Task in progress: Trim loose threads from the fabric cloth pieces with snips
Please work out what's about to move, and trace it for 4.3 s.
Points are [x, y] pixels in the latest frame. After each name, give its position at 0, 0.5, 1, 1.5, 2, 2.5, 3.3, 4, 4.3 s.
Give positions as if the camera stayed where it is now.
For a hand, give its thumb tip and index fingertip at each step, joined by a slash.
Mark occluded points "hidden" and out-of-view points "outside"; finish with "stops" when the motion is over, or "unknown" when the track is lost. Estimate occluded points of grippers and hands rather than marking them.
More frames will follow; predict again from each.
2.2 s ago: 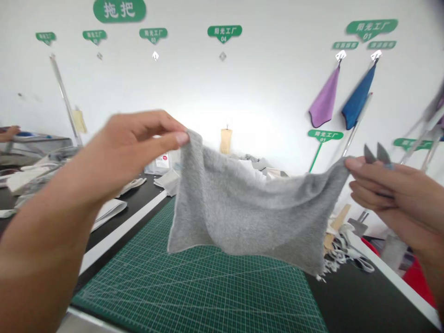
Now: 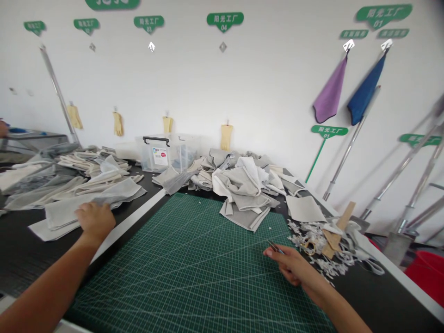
small gray terry cloth: [105, 199] [99, 201] [91, 203] stops
large light gray cloth: [246, 216] [246, 216] [246, 216] [247, 213] [252, 239] [250, 239] [245, 253] [271, 252] [248, 275]
blue-handled thread snips: [277, 249] [276, 248] [274, 248] [278, 249] [285, 245] [269, 265] [273, 265] [302, 251] [314, 245]
right hand: [268, 248]/[266, 254] [268, 247]/[267, 253] [266, 247]/[265, 253] [270, 249]/[268, 256] [277, 242]/[273, 244] [258, 262]/[254, 259] [263, 259]/[252, 251] unknown

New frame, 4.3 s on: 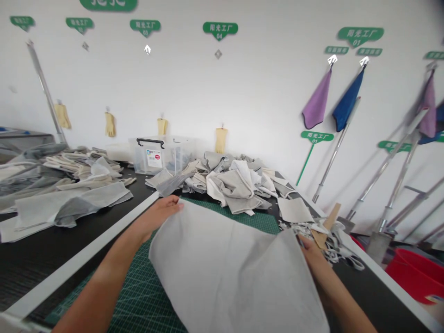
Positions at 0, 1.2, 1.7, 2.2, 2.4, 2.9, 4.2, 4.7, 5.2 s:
large light gray cloth: [239, 273] [231, 282] [235, 290] stops
blue-handled thread snips: [300, 242] [224, 218] [223, 223] [227, 224] [228, 221] [229, 221] stops
left hand: [186, 206]/[184, 208] [212, 222]/[215, 220] [215, 224]/[217, 223] [217, 224]/[217, 228] [216, 222]/[218, 225] [213, 220]/[216, 221] [216, 224]/[218, 219] [219, 224]/[221, 223] [218, 220]/[219, 221]
right hand: [280, 241]/[278, 242] [219, 216]/[218, 215] [217, 224]/[215, 222] [220, 222]/[222, 224] [221, 220]/[221, 222] [222, 219]/[222, 220] [222, 219]/[227, 223] [221, 220]/[223, 221] [222, 220]/[223, 220]

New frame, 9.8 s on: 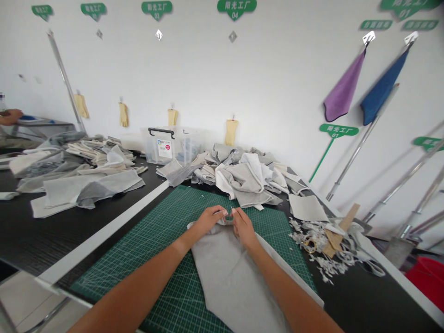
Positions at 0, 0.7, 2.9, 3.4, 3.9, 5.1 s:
large light gray cloth: [243, 279] [242, 279] hidden [249, 262] [236, 279] [233, 280]
blue-handled thread snips: hidden [235, 216] hidden [324, 194] [274, 215] [223, 207]

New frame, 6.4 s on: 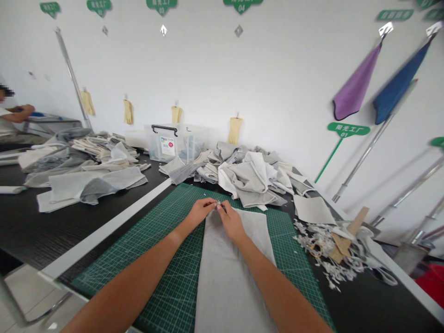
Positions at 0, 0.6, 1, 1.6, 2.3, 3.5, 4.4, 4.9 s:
large light gray cloth: [233, 281] [233, 282] [233, 281] [233, 281] [233, 281] [234, 279] [241, 264] [234, 239]
blue-handled thread snips: hidden hidden hidden hidden hidden [227, 208] [257, 175] [394, 159]
left hand: [218, 204]/[220, 204] [218, 204]/[220, 207] [217, 204]/[219, 205] [217, 206]/[220, 208] [216, 204]/[219, 205] [218, 202]/[220, 204] [230, 214]/[234, 211] [223, 241]/[224, 239]
right hand: [220, 206]/[220, 210] [221, 206]/[220, 211] [219, 207]/[219, 210] [220, 207]/[219, 210] [220, 207]/[219, 211] [219, 206]/[221, 211] [249, 176]/[251, 180] [354, 158]/[357, 160]

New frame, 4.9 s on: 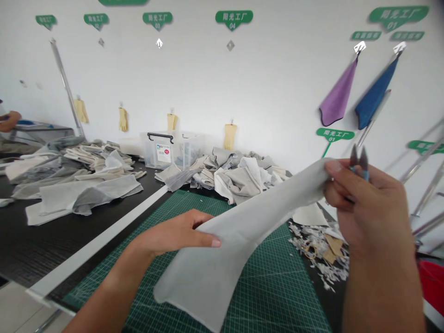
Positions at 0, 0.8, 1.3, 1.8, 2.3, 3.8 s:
large light gray cloth: [229, 242] [268, 292] [259, 287] [256, 281] [256, 284] [257, 285]
blue-handled thread snips: [359, 166] [320, 226] [308, 243] [218, 219] [221, 223] [220, 223]
left hand: [219, 245]/[220, 244] [205, 242]/[202, 243] [208, 229]/[202, 230] [207, 229]/[210, 223] [211, 226]/[209, 223] [212, 222]/[213, 224]

